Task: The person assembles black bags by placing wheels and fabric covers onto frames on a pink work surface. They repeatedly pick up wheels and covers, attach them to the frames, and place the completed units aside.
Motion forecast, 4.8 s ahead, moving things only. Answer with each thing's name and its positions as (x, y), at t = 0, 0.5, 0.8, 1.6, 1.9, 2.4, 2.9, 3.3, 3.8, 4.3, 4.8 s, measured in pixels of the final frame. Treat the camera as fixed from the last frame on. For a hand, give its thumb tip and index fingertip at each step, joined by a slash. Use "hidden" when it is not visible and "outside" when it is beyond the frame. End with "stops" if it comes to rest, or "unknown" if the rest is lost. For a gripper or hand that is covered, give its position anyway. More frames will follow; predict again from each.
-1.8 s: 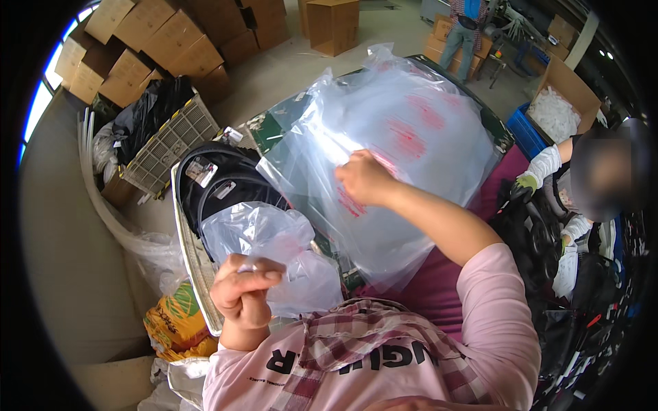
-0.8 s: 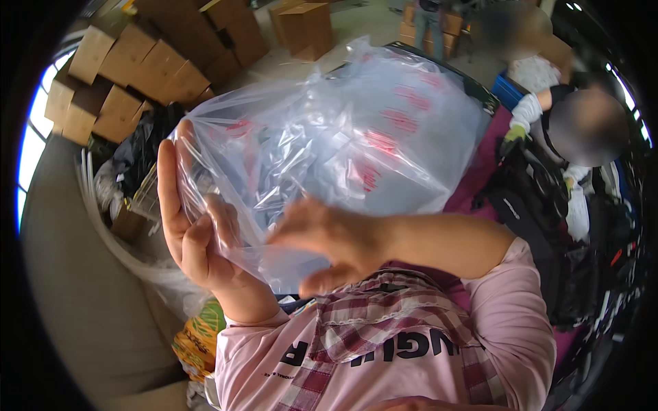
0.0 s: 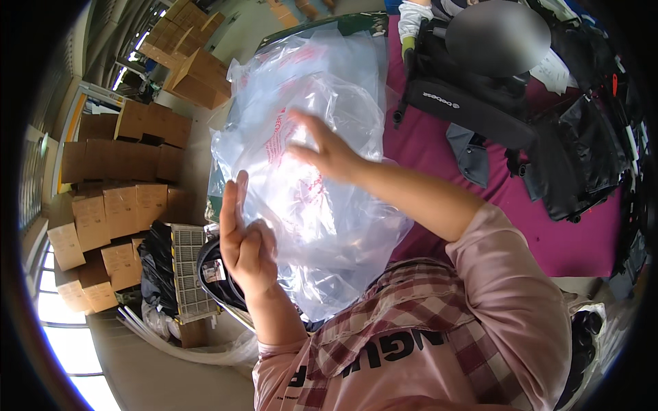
clear plastic bag with red print: (319, 195) (398, 179) (434, 163) (439, 115) (449, 104) (468, 83) stops
black folded stroller frame: (574, 154) (574, 154) (574, 154) (574, 154) (574, 154) (574, 154) (574, 154) (574, 154) (576, 154) (569, 219) (561, 224)
left hand: (259, 231)/(234, 182) (395, 81)/(378, 48) (411, 46)/(394, 28) (432, 6)/(410, 8) (426, 18)/(406, 16) (500, 131)/(504, 108) (479, 210)/(485, 197) (507, 219)/(506, 209) (516, 216)/(513, 203) (492, 216)/(493, 204) (527, 170)/(517, 164)
right hand: (295, 154)/(300, 122) (469, 215)/(471, 201) (520, 185)/(513, 174) (513, 101)/(512, 97) (531, 78)/(536, 84) (488, 242)/(488, 240) (504, 250)/(506, 245) (577, 212)/(580, 217) (575, 191)/(571, 197) (559, 272)/(556, 273) (569, 289)/(559, 282)

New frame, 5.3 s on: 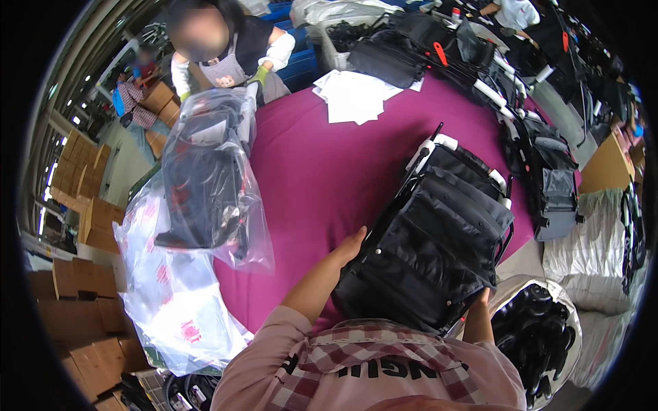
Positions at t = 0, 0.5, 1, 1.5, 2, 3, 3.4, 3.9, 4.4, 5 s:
black folded stroller frame: (432, 241) (350, 242) (316, 228) (319, 225) (322, 246) (321, 247) (319, 248) (314, 227) (302, 239) (307, 236)
left hand: (363, 228)/(363, 238) (283, 299)/(293, 302) (256, 299)/(276, 299) (272, 308)/(291, 305) (284, 337)/(307, 331) (291, 328)/(302, 334) (309, 345)/(295, 330) (295, 317)/(287, 307) (305, 350)/(289, 340) (288, 370)/(272, 366)
right hand: (485, 270)/(469, 266) (429, 239)/(415, 237) (398, 219)/(395, 219) (419, 244)/(402, 251) (420, 281)/(402, 293) (401, 285)/(395, 289) (413, 312)/(407, 285) (402, 278)/(397, 263) (354, 302)/(350, 299) (282, 376)/(278, 373)

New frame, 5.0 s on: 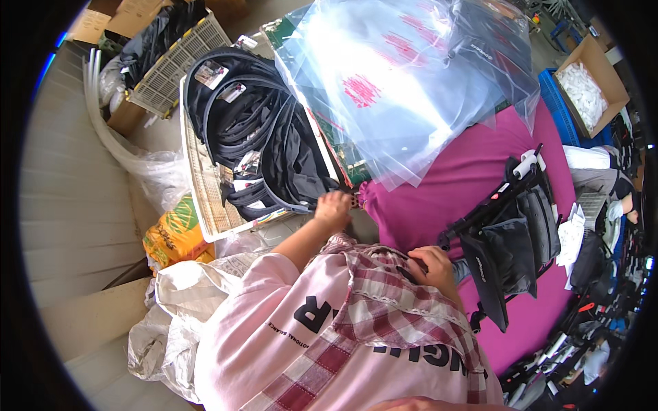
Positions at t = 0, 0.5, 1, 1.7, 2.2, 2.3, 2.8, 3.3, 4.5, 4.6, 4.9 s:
black fabric canopy: (296, 159) (288, 158) (292, 164) (546, 227) (558, 308) (515, 293) (515, 284) (510, 274) (510, 264) stops
left hand: (351, 224)/(348, 202) (304, 230)/(302, 211) (253, 129)/(252, 130) unknown
right hand: (414, 262)/(416, 255) (388, 244)/(391, 235) (386, 239)/(387, 230) (434, 287)/(434, 277) (531, 362)/(542, 340) (530, 378)/(536, 361) (514, 349)/(525, 347) (520, 314)/(526, 308) (510, 296)/(517, 299) (507, 296)/(513, 299) (518, 286)/(524, 287)

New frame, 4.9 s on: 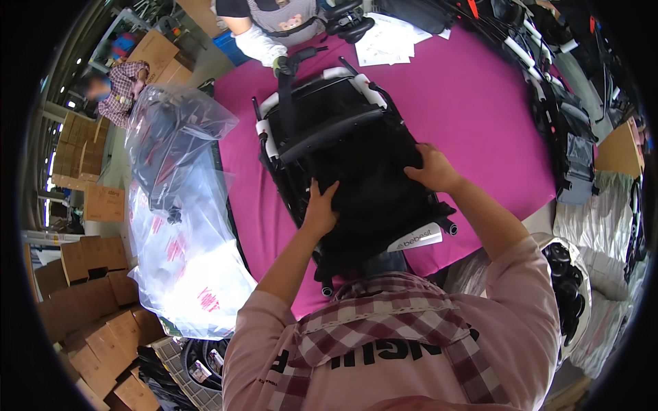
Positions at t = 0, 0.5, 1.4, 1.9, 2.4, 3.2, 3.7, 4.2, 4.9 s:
black fabric canopy: (368, 190) (363, 188) (358, 172) (357, 190) stops
black double wheel assembly: hidden hidden hidden hidden (547, 279) (496, 274) (499, 314) (333, 257) (318, 156)
black double wheel assembly: hidden hidden hidden (527, 301) (556, 297) (500, 289) (472, 313) (417, 285) (372, 137)
left hand: (340, 213)/(336, 182) (339, 220)/(337, 187) (364, 185)/(360, 168) (434, 248)/(439, 222) (471, 253)/(480, 233) (410, 274)/(414, 257) (397, 291)/(399, 263) (300, 239)/(287, 218) (326, 186)/(337, 159)
right hand: (407, 169)/(417, 147) (410, 164)/(413, 148) (489, 299)/(494, 296) (510, 291)/(519, 295) (540, 295)/(542, 292) (501, 284)/(505, 280) (524, 280)/(522, 256) (452, 190)/(433, 170) (393, 156)/(386, 154)

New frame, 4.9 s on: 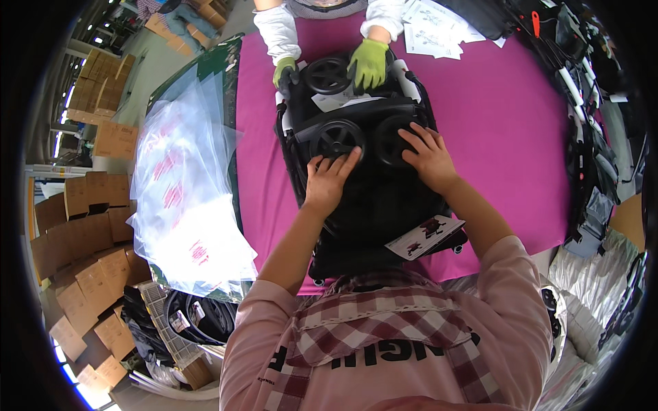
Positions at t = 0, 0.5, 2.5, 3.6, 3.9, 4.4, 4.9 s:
black double wheel assembly: (336, 144) (333, 150) (310, 155) stops
black double wheel assembly: (399, 141) (395, 138) (370, 150) stops
clear plastic bag with red print: (195, 226) (195, 226) (195, 226) (200, 243) (225, 235) (236, 235) (242, 240)
left hand: (339, 174)/(356, 150) (353, 181)/(363, 166) (255, 232)/(234, 220) (262, 229)/(262, 226) (300, 270)/(289, 250) (315, 281)/(309, 272) (325, 290)/(319, 282)
right hand: (416, 160)/(409, 156) (431, 163)/(425, 141) (414, 282)/(419, 275) (299, 282)/(297, 250) (297, 284)/(296, 272) (305, 283)/(314, 280) (312, 293)/(322, 292)

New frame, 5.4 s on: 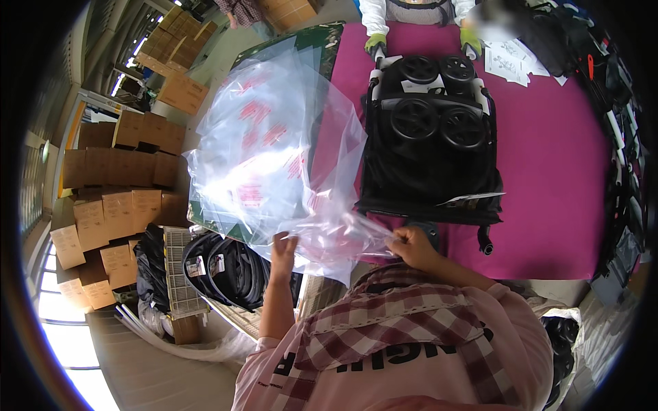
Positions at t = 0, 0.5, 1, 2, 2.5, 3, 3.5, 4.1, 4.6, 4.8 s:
clear plastic bag with red print: (308, 190) (301, 221) (251, 240) (180, 236) (229, 190) (236, 246) (259, 218) (266, 193) (253, 204) (286, 207)
left hand: (295, 238)/(290, 232) (267, 248)/(266, 243) (271, 254)/(269, 241) (251, 273)/(248, 275) (220, 208)/(204, 177) (202, 302)/(181, 285) (244, 239)/(230, 214) (181, 206)/(176, 193) (215, 207)/(182, 177) (268, 171)/(260, 148)
right hand: (387, 243)/(398, 249) (423, 221)/(435, 228) (315, 211)/(289, 191) (279, 180)/(283, 178) (302, 281)/(322, 268) (254, 234)/(244, 206) (257, 204)/(256, 170) (293, 287)/(279, 250) (258, 149)/(273, 119) (280, 220)/(279, 217)

